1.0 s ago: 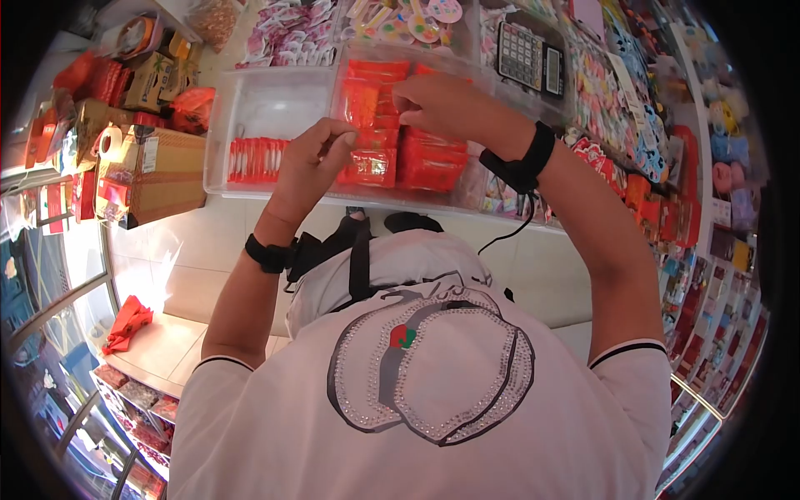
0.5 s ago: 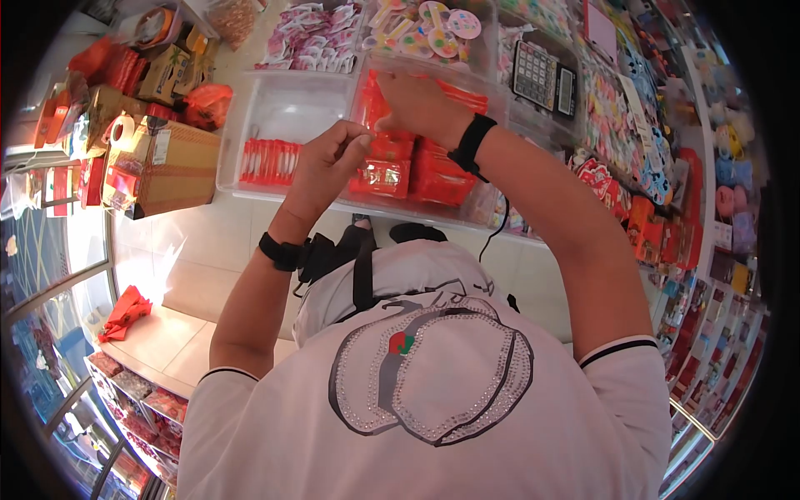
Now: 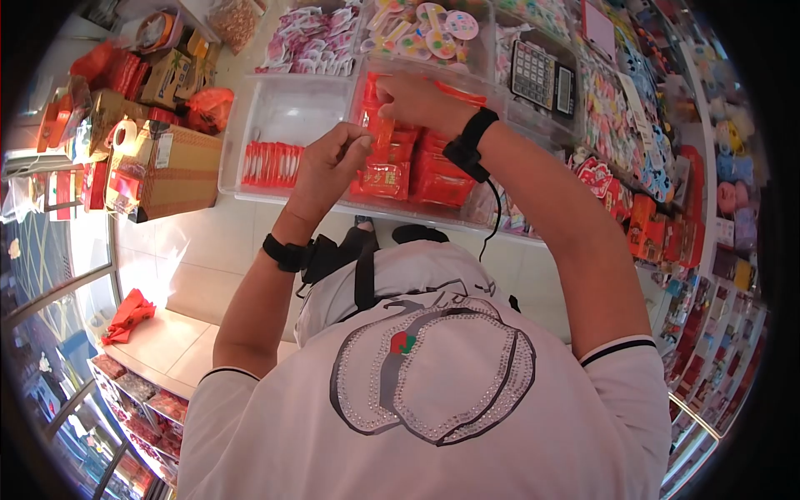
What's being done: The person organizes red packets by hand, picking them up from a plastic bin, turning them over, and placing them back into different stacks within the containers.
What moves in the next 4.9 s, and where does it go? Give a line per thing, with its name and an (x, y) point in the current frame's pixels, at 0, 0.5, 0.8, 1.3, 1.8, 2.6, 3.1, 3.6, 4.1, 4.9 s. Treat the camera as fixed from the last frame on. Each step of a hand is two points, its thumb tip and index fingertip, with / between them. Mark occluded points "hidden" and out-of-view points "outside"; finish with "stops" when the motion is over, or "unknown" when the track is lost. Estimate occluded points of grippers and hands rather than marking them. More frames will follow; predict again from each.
red packet with gold print: (376, 115) (415, 124) (434, 153) hidden hidden hidden (381, 179) stops
left hand: (366, 141)/(369, 140) (370, 134)/(375, 108) (413, 142)/(442, 118) (435, 190)/(431, 174) (429, 195)/(427, 182) (439, 191)/(428, 176) (416, 143)/(403, 135) (366, 125)/(352, 92) (359, 137)/(342, 116) (361, 136)/(344, 116)
right hand: (382, 115)/(388, 100) (433, 92)/(434, 95) (449, 111)/(445, 119) (478, 132)/(471, 134) (480, 145)/(474, 146) (486, 145)/(480, 147) (491, 145)/(485, 145) (445, 92)/(442, 84) (399, 85)/(397, 76) (406, 82)/(404, 78)

